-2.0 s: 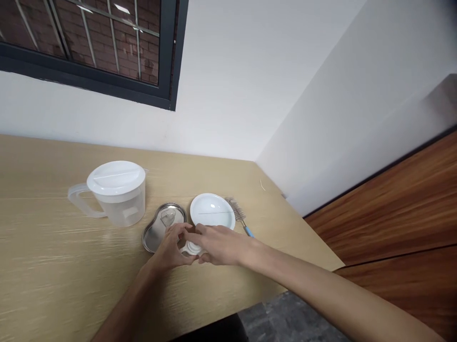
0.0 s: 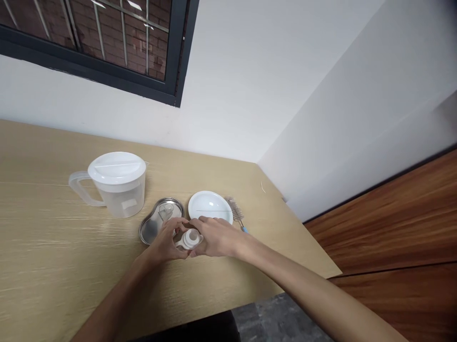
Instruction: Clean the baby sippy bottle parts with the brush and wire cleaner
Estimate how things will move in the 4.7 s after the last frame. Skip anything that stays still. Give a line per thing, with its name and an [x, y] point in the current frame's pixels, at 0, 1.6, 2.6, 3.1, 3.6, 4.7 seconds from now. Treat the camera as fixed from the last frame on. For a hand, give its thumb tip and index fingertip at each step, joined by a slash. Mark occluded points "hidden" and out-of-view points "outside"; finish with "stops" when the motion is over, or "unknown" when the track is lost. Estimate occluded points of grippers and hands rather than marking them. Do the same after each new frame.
white screw collar with nipple: [191, 237] [187, 238] [188, 239] [188, 238] [183, 242] [187, 238]
right hand: [191, 257]/[191, 230] [195, 244]/[190, 241] [193, 247]/[190, 237] [191, 247]/[192, 234] [192, 240]/[186, 249] [187, 247]/[187, 232]

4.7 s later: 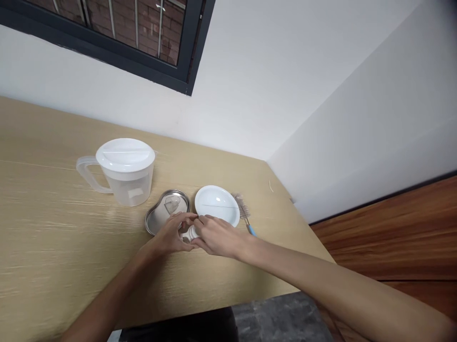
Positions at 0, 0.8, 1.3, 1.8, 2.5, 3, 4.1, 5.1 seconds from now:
clear baby bottle with white handles: [187, 236] [188, 238] [187, 238] [186, 236] [194, 249] [200, 250] [203, 255] [202, 259]
white screw collar with nipple: [193, 232] [193, 238] [194, 236] [190, 231] [189, 224] [197, 231] [190, 224] [206, 249]
clear bottle cap: [171, 205] [171, 205] [171, 205] [171, 205] [171, 205] [171, 205] [171, 205] [200, 215]
left hand: [191, 242]/[197, 217] [192, 244]/[194, 220] [193, 245]/[192, 218] [194, 243]/[194, 218] [195, 244]/[193, 214] [197, 258]/[201, 223] [177, 213]/[173, 201] [209, 255]/[199, 229]
right hand: [193, 241]/[193, 226] [199, 237]/[200, 238] [193, 240]/[193, 229] [195, 241]/[191, 229] [211, 222]/[204, 220] [210, 260]/[213, 233] [245, 263]/[232, 261] [221, 257]/[227, 236]

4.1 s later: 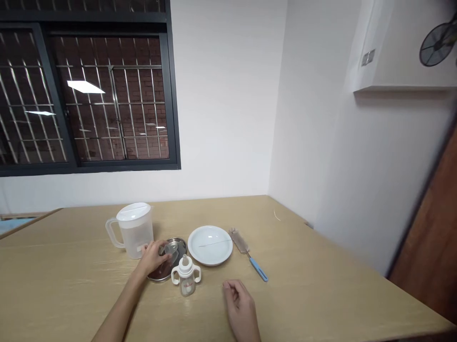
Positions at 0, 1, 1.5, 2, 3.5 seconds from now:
clear bottle cap: [171, 250] [191, 252] [187, 256] [186, 258] [184, 260]
left hand: [171, 253]/[169, 244] [188, 275]/[176, 248] [187, 274]/[183, 256] [185, 272]/[182, 260] [177, 287]/[167, 267]
right hand: [226, 282]/[223, 292] [187, 262]/[194, 248] [182, 271]/[184, 255] [181, 273]/[184, 257] [217, 279]/[210, 280]

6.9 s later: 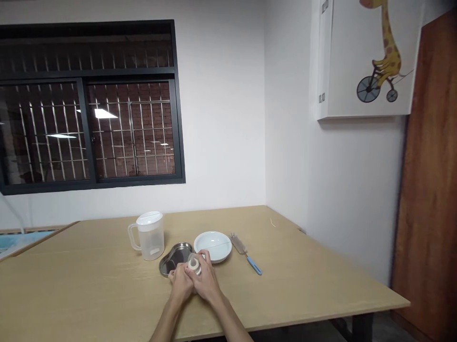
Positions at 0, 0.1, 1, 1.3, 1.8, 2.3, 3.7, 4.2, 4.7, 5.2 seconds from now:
clear baby bottle with white handles: hidden hidden hidden [196, 283] [196, 274] stops
clear bottle cap: [193, 261] [194, 260] [193, 259] [200, 251] [230, 243] [229, 245] [209, 243] stops
left hand: [197, 271]/[196, 271] [197, 270]/[196, 270] [200, 272]/[198, 271] [202, 272]/[199, 266] [202, 268]/[195, 260] [193, 261]/[182, 249] [195, 278]/[198, 260] [196, 274]/[199, 265] [195, 273]/[201, 264] [194, 278]/[201, 263]
right hand: [191, 269]/[191, 262] [191, 268]/[191, 263] [191, 268]/[190, 259] [196, 250]/[199, 244] [227, 244]/[236, 242] [224, 245]/[230, 242] [194, 270]/[198, 255] [192, 270]/[195, 259] [192, 273]/[192, 244] [195, 278]/[195, 245]

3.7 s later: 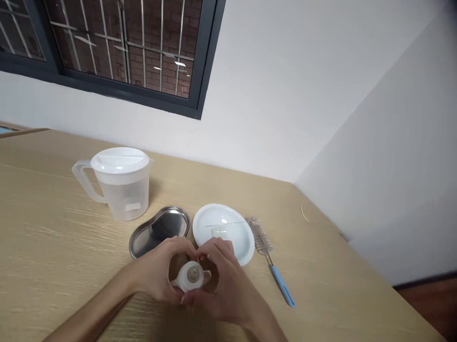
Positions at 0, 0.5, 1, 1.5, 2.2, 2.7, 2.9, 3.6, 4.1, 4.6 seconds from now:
white screw collar with nipple: [191, 276] [190, 274] [190, 276] [191, 279] [188, 272] [201, 251] [203, 249] [203, 246] [207, 244] [235, 224]
bottle straw with round disc: hidden hidden hidden hidden hidden hidden hidden [199, 263] [201, 258] [201, 253]
left hand: [182, 308]/[193, 266] [184, 304]/[194, 281] [185, 305]/[199, 283] [178, 309]/[199, 279] [180, 304]/[192, 277] [191, 286]/[197, 256] [199, 274]/[202, 264] [201, 270]/[203, 275] stops
right hand: [183, 299]/[197, 267] [179, 301]/[190, 270] [178, 307]/[190, 237] [181, 314]/[195, 236] [181, 299]/[190, 265] [203, 264]/[202, 243] [206, 259]/[204, 242] [211, 248]/[202, 246] [217, 240]/[202, 247] [245, 224]/[230, 224]

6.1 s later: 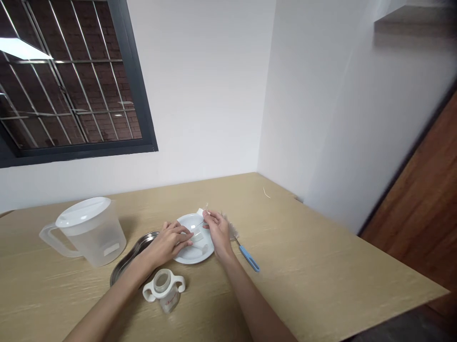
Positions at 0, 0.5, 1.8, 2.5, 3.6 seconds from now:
white screw collar with nipple: [204, 213] [189, 222] [184, 227] stops
left hand: [192, 242]/[196, 240] [189, 229]/[187, 216] [180, 229]/[190, 223] [176, 234]/[187, 224] [181, 233]/[187, 229]
right hand: [204, 211]/[204, 212] [188, 228]/[191, 215] [180, 231]/[189, 226] [189, 234]/[186, 226] [191, 232]/[185, 228]

